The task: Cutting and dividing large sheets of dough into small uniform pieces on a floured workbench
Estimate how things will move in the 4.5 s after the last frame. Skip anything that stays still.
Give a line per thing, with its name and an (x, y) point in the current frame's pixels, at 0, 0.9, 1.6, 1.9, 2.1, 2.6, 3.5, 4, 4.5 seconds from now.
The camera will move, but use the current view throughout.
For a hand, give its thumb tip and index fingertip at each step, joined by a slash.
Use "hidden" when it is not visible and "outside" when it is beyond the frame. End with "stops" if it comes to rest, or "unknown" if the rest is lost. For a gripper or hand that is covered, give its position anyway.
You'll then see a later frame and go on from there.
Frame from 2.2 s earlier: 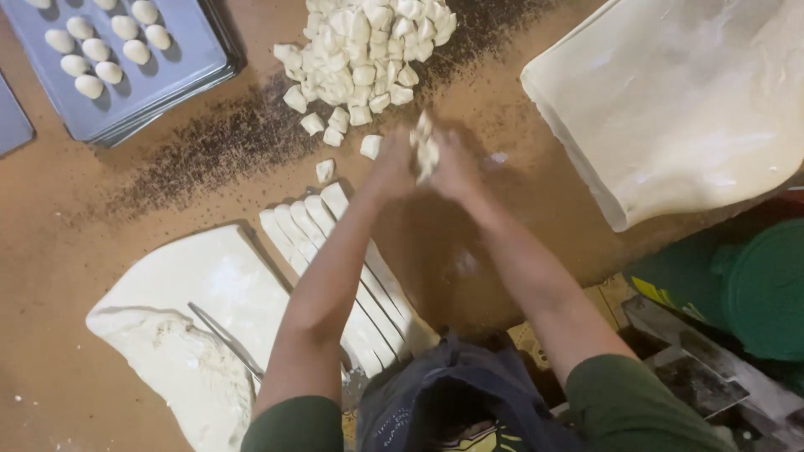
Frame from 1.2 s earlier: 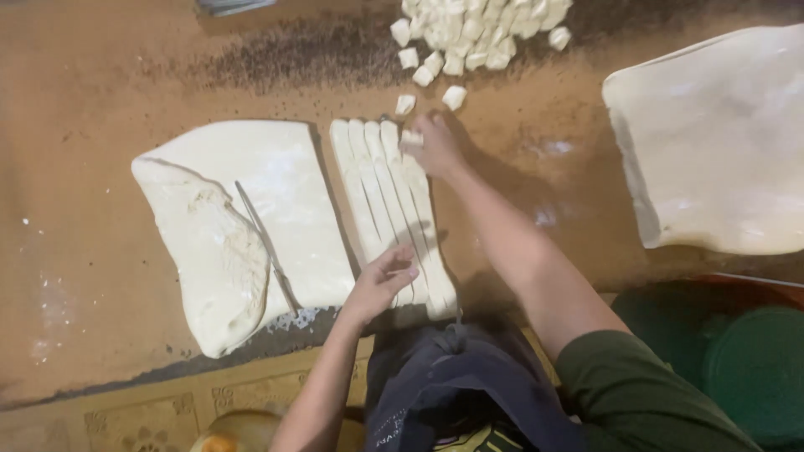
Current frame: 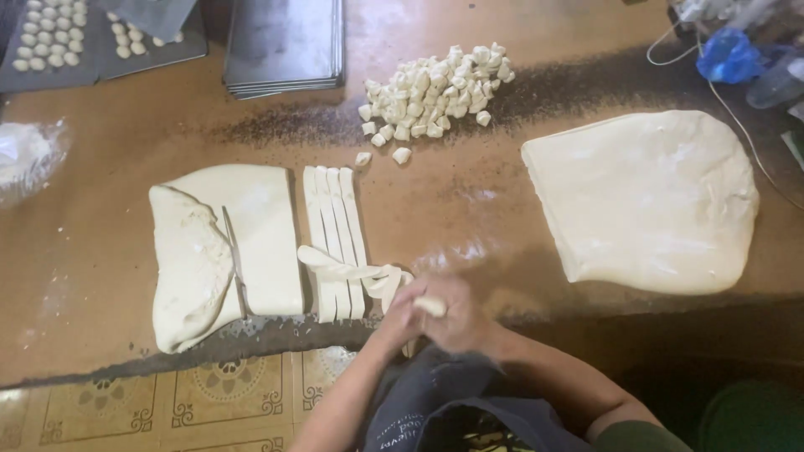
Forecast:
long dough strip: (387, 279) (373, 278) (379, 274) (363, 260) (371, 270) (364, 270) stops
left hand: (447, 322)/(439, 288) (437, 280)/(427, 287) (452, 280)/(456, 278) (408, 244)/(417, 200) (430, 269)/(423, 274) (412, 256)/(419, 241) (433, 262)/(421, 251) (436, 271)/(440, 271) (426, 268)/(418, 273)
right hand: (395, 311)/(397, 304) (436, 246)/(448, 253) (437, 242)/(449, 234) (405, 243)/(418, 244) (417, 237)/(433, 243) (403, 250)/(402, 238) (418, 255)/(433, 224) (433, 241)/(440, 239) (419, 238)/(426, 237)

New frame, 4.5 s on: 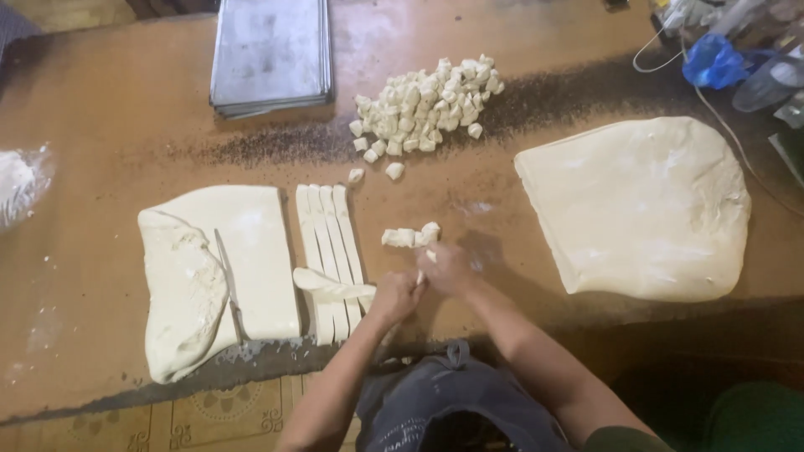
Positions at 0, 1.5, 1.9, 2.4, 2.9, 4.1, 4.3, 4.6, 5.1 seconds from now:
long dough strip: (364, 291) (348, 291) (342, 287) (340, 287) (379, 301) (395, 293) (383, 258) (406, 267) (357, 258)
left hand: (426, 287)/(419, 291) (387, 290)/(394, 235) (402, 288)/(408, 287) (398, 288)/(388, 301) (371, 275)/(372, 260) (381, 282)/(382, 234) (388, 261)/(392, 239) (401, 279)/(410, 272) (380, 265)/(352, 226)
right hand: (419, 257)/(426, 256) (379, 287)/(386, 272) (403, 246)/(414, 245) (383, 251)/(401, 248) (372, 271)/(365, 255) (385, 268)/(389, 248) (381, 255)/(379, 251) (382, 271)/(394, 263) (385, 271)/(384, 239)

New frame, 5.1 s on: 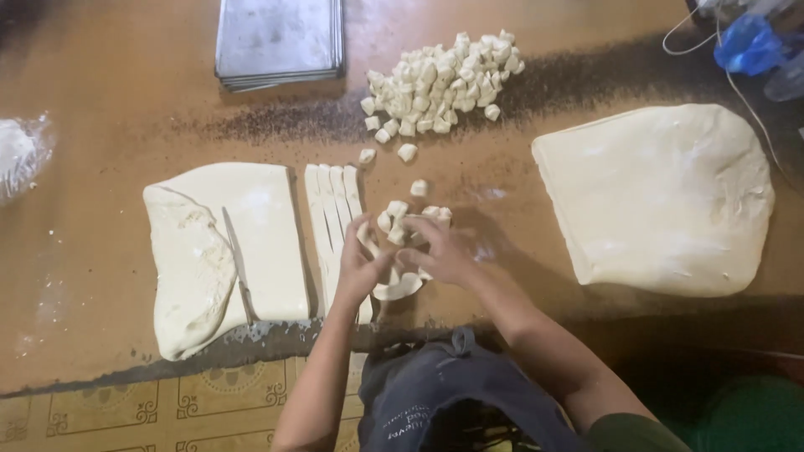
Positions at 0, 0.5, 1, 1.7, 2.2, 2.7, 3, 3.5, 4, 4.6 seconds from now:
long dough strip: (371, 245) (399, 239) (413, 242) (445, 254) (446, 260) (432, 257) (433, 251) hidden hidden hidden
left hand: (394, 253)/(365, 212) (409, 244)/(394, 205) (422, 252)/(421, 235) (452, 262)/(449, 250) (441, 272)/(446, 239) (421, 279)/(430, 217) (429, 274)/(430, 273) (397, 208)/(380, 189) (354, 161)/(351, 158) (421, 188)/(419, 179)
right hand: (399, 259)/(399, 225) (413, 257)/(410, 235) (394, 260)/(405, 241) (441, 246)/(445, 247) (447, 264)/(444, 258) (424, 263)/(427, 249) (424, 241)/(433, 249) (416, 232)/(404, 184) (422, 278)/(419, 273) (452, 203)/(458, 179)

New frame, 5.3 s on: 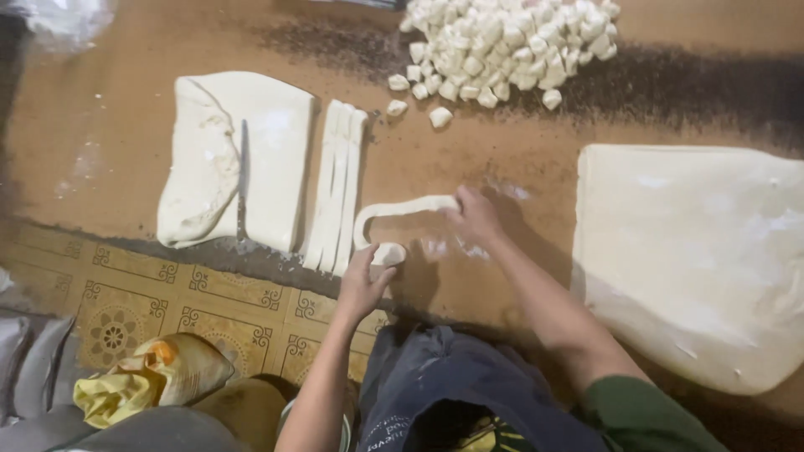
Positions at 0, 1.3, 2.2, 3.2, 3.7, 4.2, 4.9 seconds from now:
long dough strip: (396, 208) (404, 221) (412, 224) (414, 227) (409, 236) (418, 249) (401, 247)
left hand: (395, 270)/(378, 243) (401, 241)/(400, 233) (408, 243)/(420, 230) (394, 256)/(400, 205) (414, 254)/(416, 244) (417, 262)/(428, 255) (411, 267)/(411, 261)
right hand: (444, 210)/(457, 205) (377, 246)/(374, 226) (397, 242)/(398, 229) (393, 247)/(393, 230) (400, 237)/(418, 201) (417, 228)/(436, 224) (425, 262)/(425, 207)

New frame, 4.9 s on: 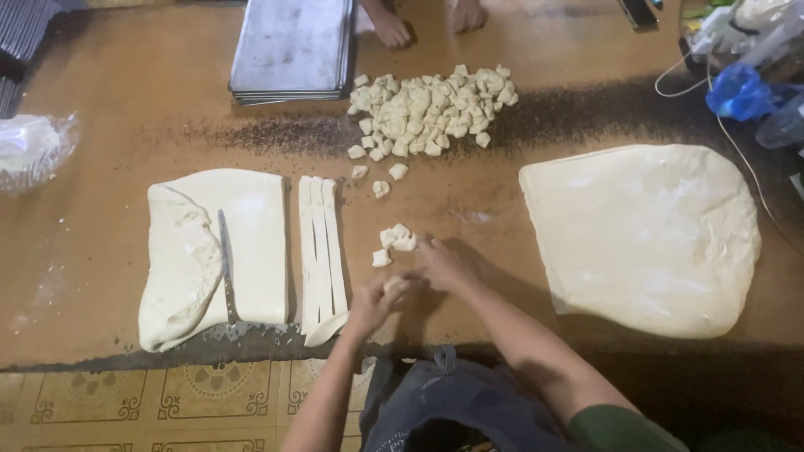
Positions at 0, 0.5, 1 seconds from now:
long dough strip: (396, 288) (397, 302) (377, 274)
left hand: (414, 293)/(413, 289) (400, 308)/(412, 302) (382, 287)/(388, 282)
right hand: (424, 288)/(412, 240) (389, 264)/(401, 262) (371, 275)/(380, 268)

